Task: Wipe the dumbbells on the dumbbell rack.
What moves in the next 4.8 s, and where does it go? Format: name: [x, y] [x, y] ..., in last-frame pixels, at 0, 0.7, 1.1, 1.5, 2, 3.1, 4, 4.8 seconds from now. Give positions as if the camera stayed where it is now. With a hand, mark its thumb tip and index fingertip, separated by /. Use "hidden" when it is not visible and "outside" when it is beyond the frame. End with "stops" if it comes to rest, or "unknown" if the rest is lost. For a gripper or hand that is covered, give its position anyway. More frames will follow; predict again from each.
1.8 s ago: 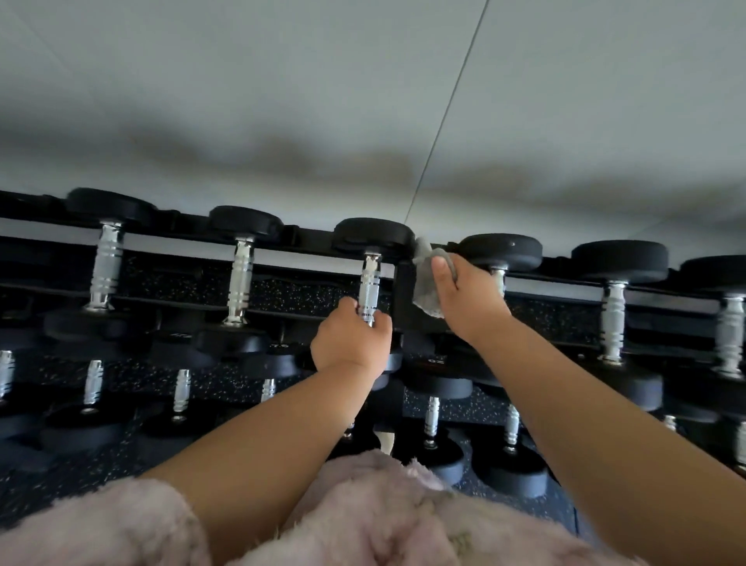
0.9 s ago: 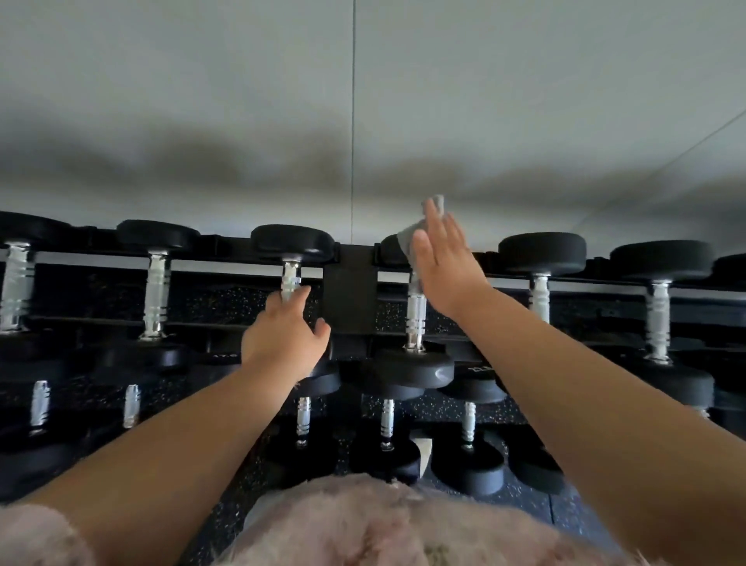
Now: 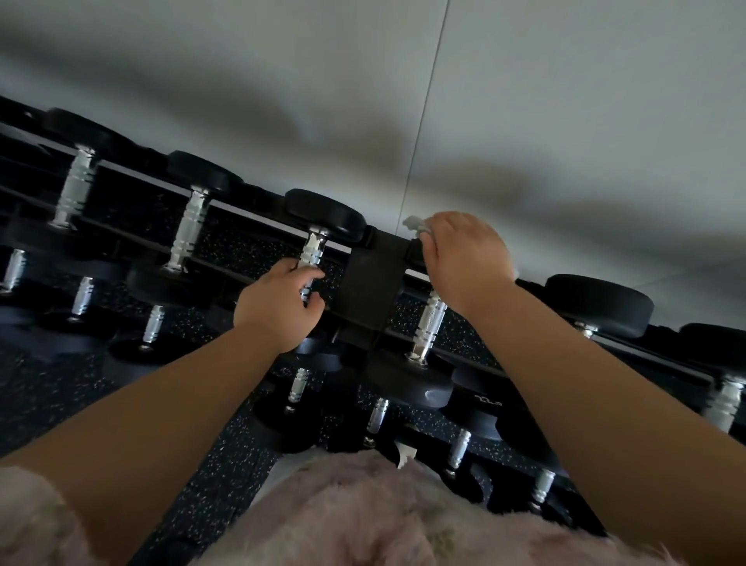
gray cleaning cloth: [420, 226] [466, 265] [428, 219] [458, 240] [407, 191] [432, 254] [439, 255] [437, 263]
right hand: [429, 227]/[431, 233] [464, 216]/[460, 240] [417, 217]/[421, 220] [465, 220]/[446, 221] [439, 144]/[420, 170] [452, 269]/[463, 245] [478, 231]/[485, 222] [457, 234]/[460, 206]

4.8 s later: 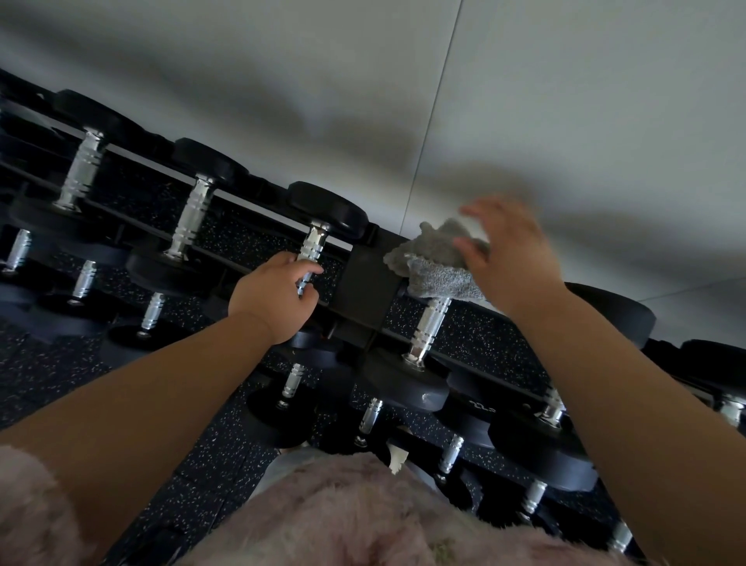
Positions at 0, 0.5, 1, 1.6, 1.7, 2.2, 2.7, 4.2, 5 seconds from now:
gray cleaning cloth: [437, 264] [437, 266] [442, 263] [448, 255] [440, 256] [462, 274] [431, 294] [430, 371] [391, 383]
right hand: [459, 235]/[464, 208] [463, 244]/[457, 230] [444, 281]/[457, 234] [477, 226]/[467, 258] [476, 217]/[461, 249] [465, 302]/[472, 294] [422, 306]/[438, 316] [418, 394]/[422, 397] [414, 394]/[432, 370]

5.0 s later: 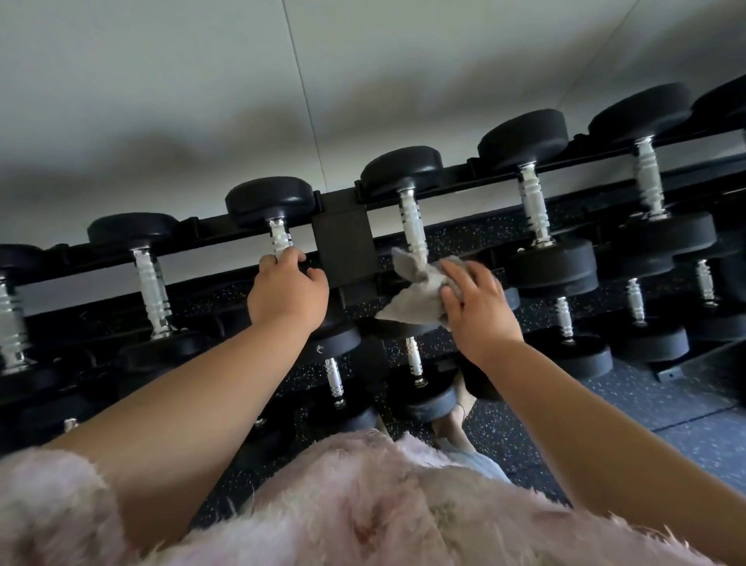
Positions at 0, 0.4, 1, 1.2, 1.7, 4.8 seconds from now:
gray cleaning cloth: [421, 294] [442, 279] [420, 291] [433, 287] [431, 292] [585, 277]
left hand: [307, 269]/[301, 258] [309, 268]/[302, 258] [307, 268]/[301, 260] [307, 268]/[301, 259] [311, 268]/[302, 257] [478, 258]/[462, 244]
right hand: [444, 286]/[443, 263] [392, 317]/[381, 295] [409, 302]/[433, 270] [426, 290]/[449, 267] [439, 291]/[460, 288] [614, 233]/[594, 251]

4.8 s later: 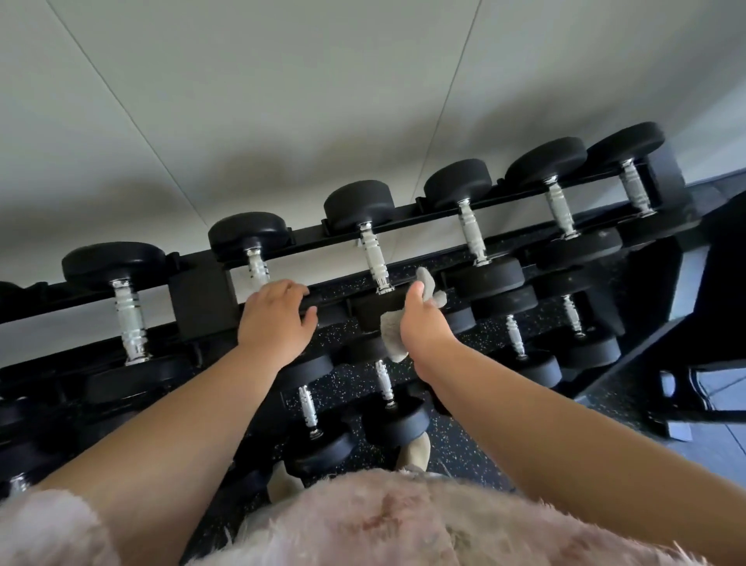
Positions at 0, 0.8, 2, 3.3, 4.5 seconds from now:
gray cleaning cloth: [402, 320] [401, 282] [372, 294] [416, 297] [379, 253]
left hand: [313, 308]/[305, 296] [315, 316]/[307, 318] stops
right hand: [409, 281]/[417, 295] [401, 276]/[402, 280] [366, 318]/[373, 296] [381, 269]/[379, 249] [355, 286]/[365, 256]

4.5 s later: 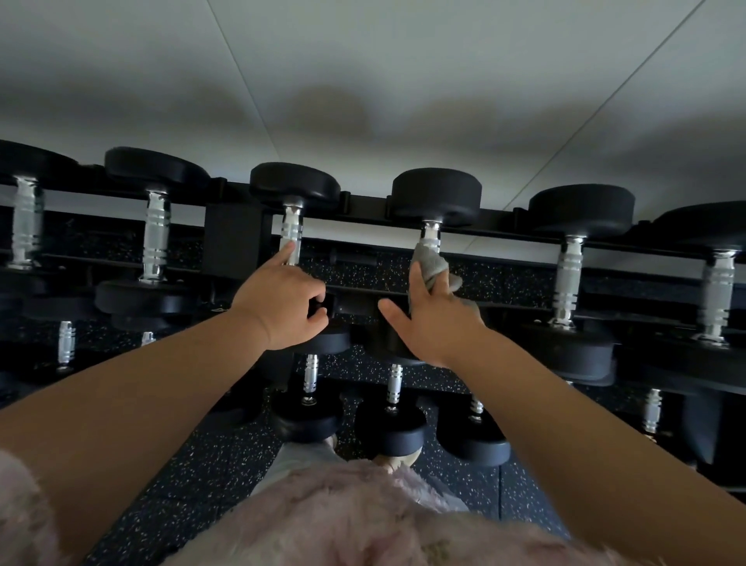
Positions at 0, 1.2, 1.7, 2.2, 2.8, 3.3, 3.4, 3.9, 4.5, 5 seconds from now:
gray cleaning cloth: [432, 267] [427, 283] [486, 187] [422, 181] [424, 179] [400, 198] [388, 204] [414, 190] [422, 193] [434, 188]
right hand: [385, 299]/[416, 261] [391, 306]/[402, 291] [416, 217]/[460, 165] [427, 193]/[433, 122] [384, 170]/[400, 174] [399, 196]/[404, 174] [381, 192]/[399, 184] [423, 184]/[439, 173] [446, 162]/[474, 167] [442, 169]/[457, 168]

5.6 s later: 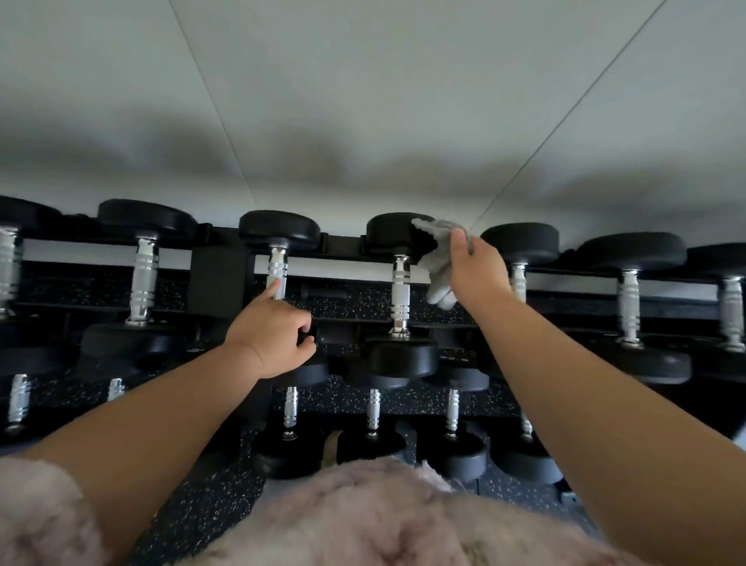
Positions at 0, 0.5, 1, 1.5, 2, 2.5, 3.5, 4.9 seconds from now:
gray cleaning cloth: [441, 259] [491, 335] [564, 359] [506, 346] [518, 353] [502, 360] [498, 368] [518, 329]
left hand: [314, 334]/[302, 338] [358, 326]/[342, 334] [459, 344]/[432, 333] [456, 352]/[432, 342] [454, 337]/[429, 332] [449, 335]/[431, 333] [454, 339]/[436, 338] [451, 337]/[435, 337]
right hand: [457, 230]/[450, 248] [523, 293]/[497, 313] [576, 334]/[561, 349] [507, 375]/[486, 345] [528, 366]/[518, 338] [515, 381]/[503, 339] [511, 399]/[487, 362] [518, 330]/[524, 317]

